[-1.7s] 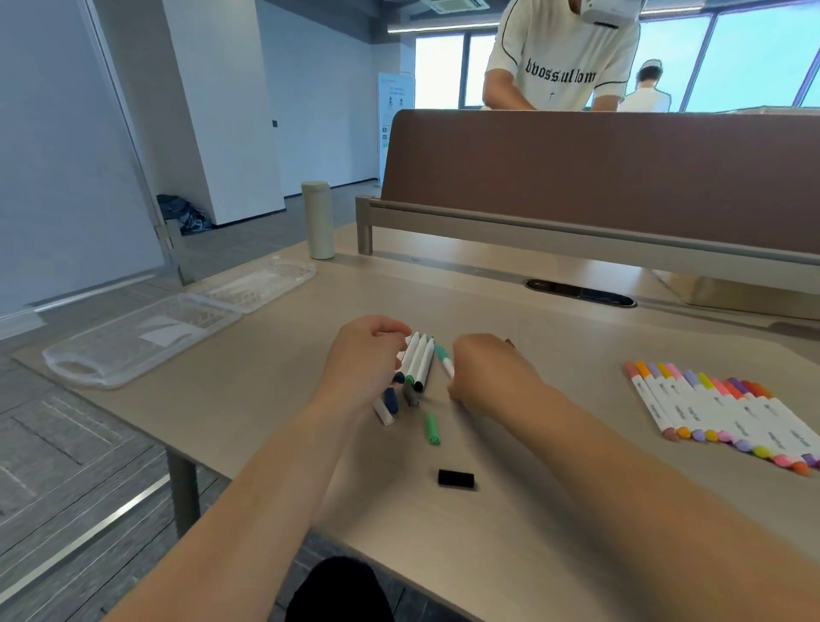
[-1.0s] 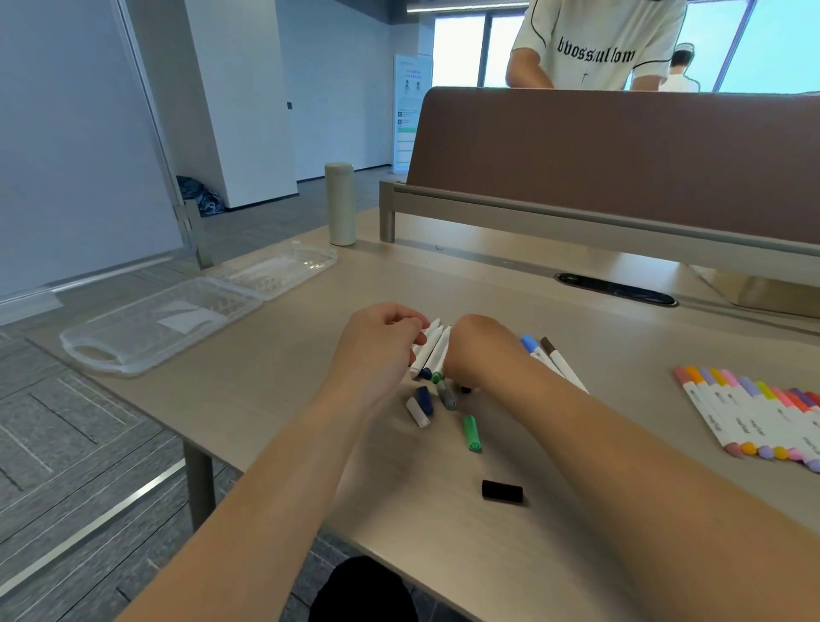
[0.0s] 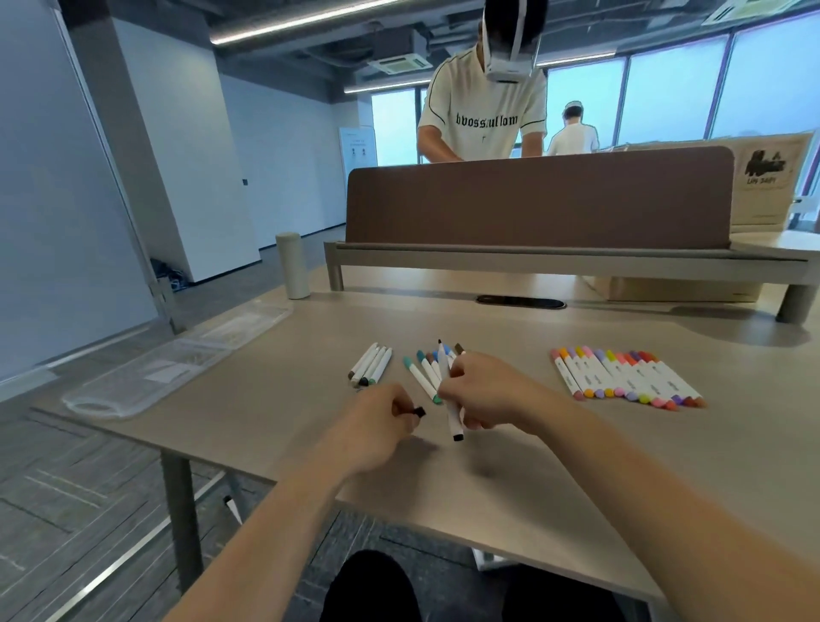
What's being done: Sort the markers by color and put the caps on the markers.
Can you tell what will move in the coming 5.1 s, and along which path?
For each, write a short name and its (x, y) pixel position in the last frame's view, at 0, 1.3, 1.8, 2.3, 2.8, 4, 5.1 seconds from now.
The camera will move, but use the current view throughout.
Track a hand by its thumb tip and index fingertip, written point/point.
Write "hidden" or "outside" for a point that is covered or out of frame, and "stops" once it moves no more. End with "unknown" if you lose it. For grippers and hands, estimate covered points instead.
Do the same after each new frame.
white marker with black end: (450, 395) (444, 404) (429, 414) (430, 410) (428, 390) stops
black marker cap: (419, 412) (389, 363) (382, 365) (393, 375) (398, 360) hidden (410, 367)
white marker with green end: (381, 365) (381, 365) (381, 365) (381, 365) (381, 365) hidden (432, 381)
left hand: (414, 413)/(414, 415) (382, 367)/(381, 368) (374, 352)/(377, 347) (384, 358)/(384, 358) (352, 350)/(360, 338) (335, 353)/(346, 354) (371, 370)/(376, 374)
right hand: (445, 389)/(449, 398) (428, 404)/(428, 396) (415, 413)/(415, 410) (412, 400)/(412, 404) (421, 384)/(430, 395) (387, 366)/(384, 365) (427, 379)/(417, 377)

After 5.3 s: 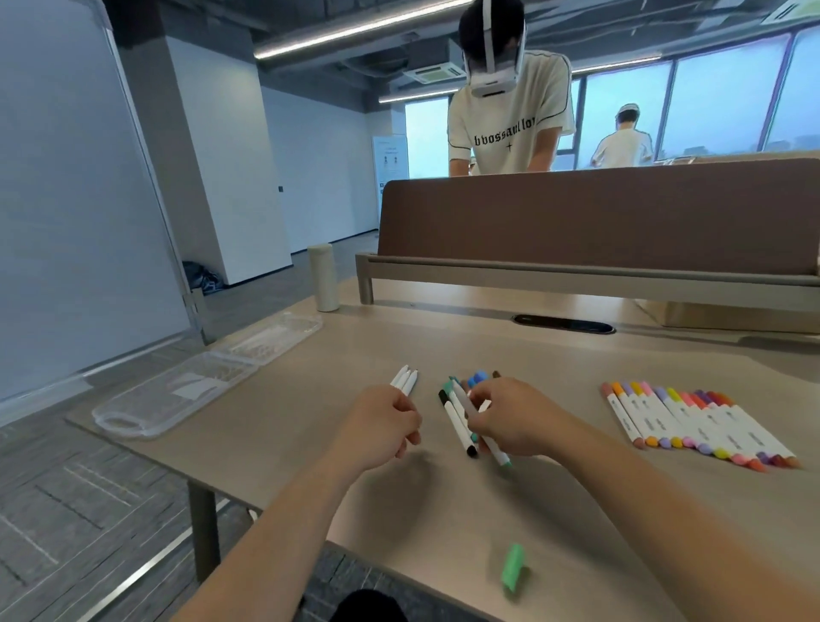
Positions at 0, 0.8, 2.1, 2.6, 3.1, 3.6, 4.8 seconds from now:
white marker with green end: (480, 423) (495, 434) outside outside outside (494, 593) (472, 554)
green marker cap: (512, 567) (512, 567) outside outside (446, 582) (432, 459) (430, 453)
left hand: (408, 418)/(417, 430) (451, 434)/(455, 455) outside outside outside (410, 489)/(425, 479) (413, 466)/(432, 464)
right hand: (476, 418)/(470, 418) (493, 425)/(489, 433) outside outside outside (474, 559)/(455, 556) (450, 533)/(438, 534)

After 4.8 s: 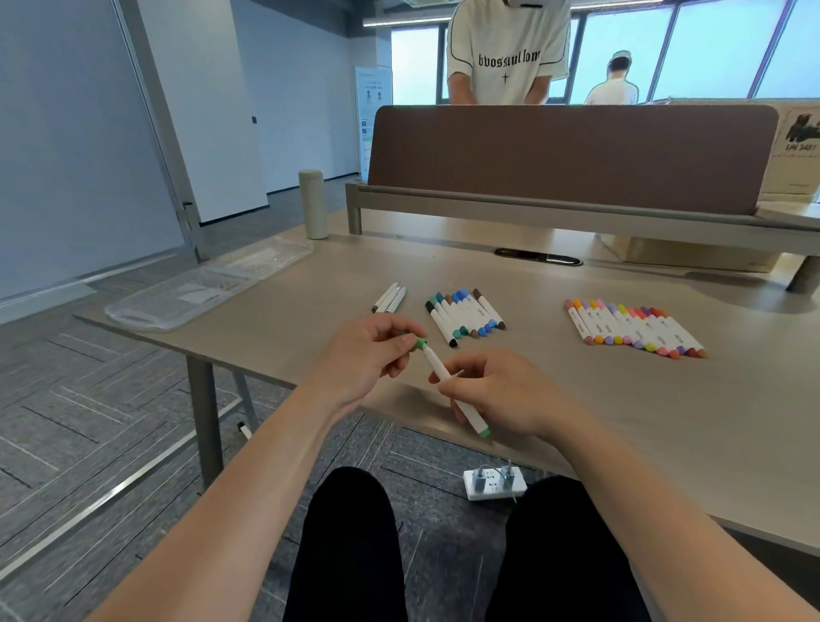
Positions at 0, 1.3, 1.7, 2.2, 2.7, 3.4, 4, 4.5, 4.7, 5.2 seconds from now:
white marker with green end: (455, 390) (432, 322) stops
green marker cap: (419, 344) (421, 302) hidden hidden hidden hidden hidden hidden hidden hidden
white marker with navy end: (396, 300) (396, 300) (390, 308) (405, 300) (412, 297) (417, 315) (418, 323) (423, 318) (424, 315) (429, 330)
navy marker cap: (386, 329) (386, 329) (386, 329) (386, 329) (381, 312) (374, 287) (385, 303) (402, 292) (407, 291) hidden
left hand: (408, 341)/(424, 337) (363, 283)/(377, 282) (356, 276)/(368, 278) (379, 309)/(374, 316) (387, 322)/(374, 326) (367, 292)/(372, 290) (379, 297)/(386, 303) (369, 290)/(376, 290) (374, 300)/(379, 302) (389, 339)/(385, 334)
right hand: (438, 381)/(428, 385) (440, 313)/(438, 315) (398, 296)/(398, 295) (406, 298)/(406, 292) (414, 298)/(421, 297) (410, 310)/(407, 310) (400, 311)/(397, 319) (418, 309)/(428, 319) (425, 318)/(428, 316) (397, 305)/(401, 304)

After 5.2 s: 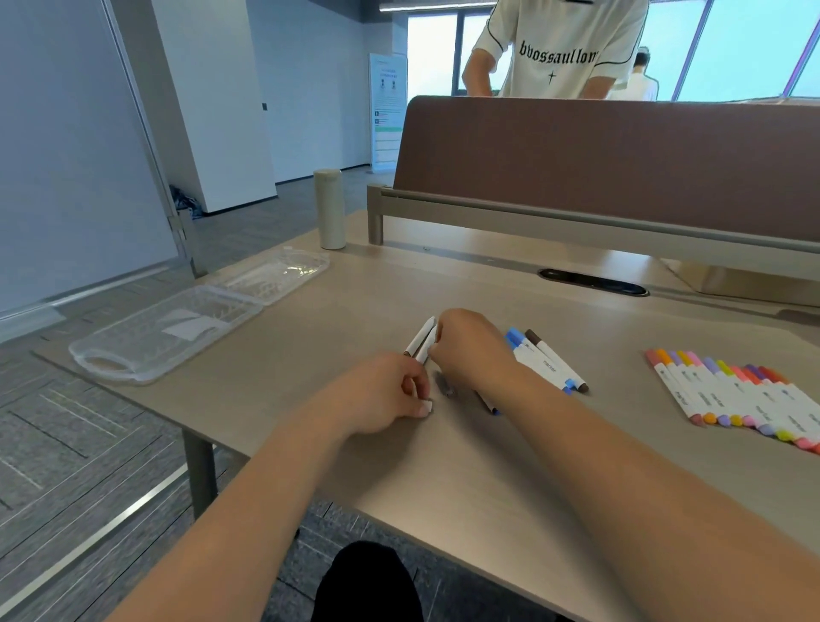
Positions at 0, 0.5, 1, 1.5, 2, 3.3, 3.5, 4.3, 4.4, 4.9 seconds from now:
white marker with light gray end: (427, 344) (440, 344) (455, 345) (482, 376) (488, 382) (481, 390) (473, 383) (457, 365) (457, 366) (462, 373)
light gray marker cap: (424, 407) (382, 356) (404, 349) (426, 338) (429, 342) (429, 350) (432, 351) (437, 339) stops
left hand: (431, 406)/(426, 398) (382, 345)/(389, 347) (397, 349)/(411, 345) (419, 339)/(428, 338) (417, 340)/(432, 340) (420, 331)/(416, 332) (425, 336)/(419, 342) (398, 344)/(403, 360) (403, 344)/(399, 358) (413, 339)/(401, 339)
right hand: (439, 354)/(443, 353) (419, 348)/(423, 348) (449, 350)/(456, 355) (469, 370)/(465, 370) (479, 377)/(468, 372) (468, 378)/(461, 386) (462, 368)/(458, 382) (462, 365)/(468, 367) (460, 365)/(463, 364) (449, 343)/(455, 353)

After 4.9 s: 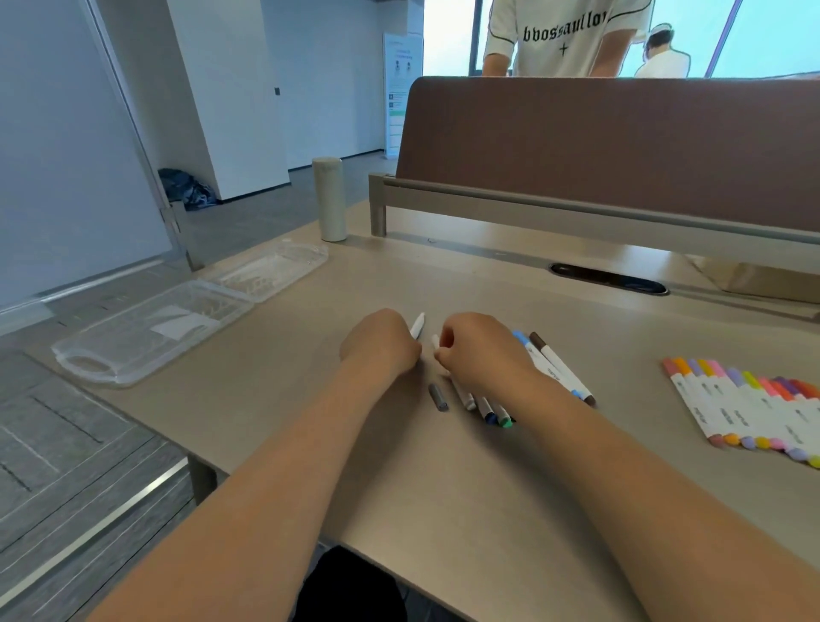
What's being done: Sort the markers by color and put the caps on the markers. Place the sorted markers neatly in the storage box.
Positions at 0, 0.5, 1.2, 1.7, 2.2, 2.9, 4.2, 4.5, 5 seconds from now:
white marker with dark gray end: (414, 333) (377, 342) (401, 382) (404, 385) (413, 376) (445, 373) hidden hidden hidden
dark gray marker cap: (438, 396) (428, 396) (464, 340) (450, 345) (444, 341) (433, 343) hidden hidden hidden
clear plastic storage box: (209, 304) (209, 304) (209, 304) (209, 304) (209, 304) (209, 304) (210, 294) (225, 299) (297, 286)
left hand: (408, 341)/(395, 342) (380, 362)/(382, 369) (376, 399)/(384, 393) (380, 395)/(389, 393) (392, 387)/(399, 395) (440, 367)/(428, 398) (216, 319)/(208, 328) (205, 324)/(212, 327) (242, 311)/(236, 320)
right hand: (444, 348)/(451, 358) (432, 390)/(456, 396) (479, 334)/(465, 339) (464, 337)/(449, 340) (454, 329)/(438, 339) (493, 345)/(475, 356) (277, 293)/(268, 282) (282, 295)/(276, 300) (342, 288)/(341, 300)

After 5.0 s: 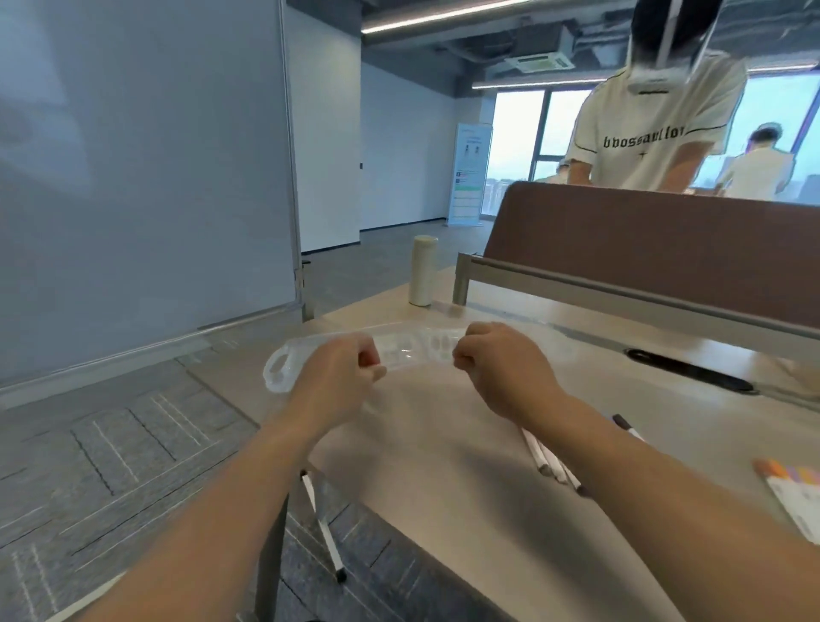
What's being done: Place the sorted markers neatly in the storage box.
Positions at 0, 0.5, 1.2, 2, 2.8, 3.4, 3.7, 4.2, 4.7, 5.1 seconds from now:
clear plastic storage box: (420, 349) (692, 493) outside outside stops
left hand: (383, 365)/(379, 372) (636, 523)/(630, 542) outside outside outside outside outside outside outside outside
right hand: (462, 355)/(458, 365) (797, 555)/(781, 559) outside outside outside outside outside outside outside outside

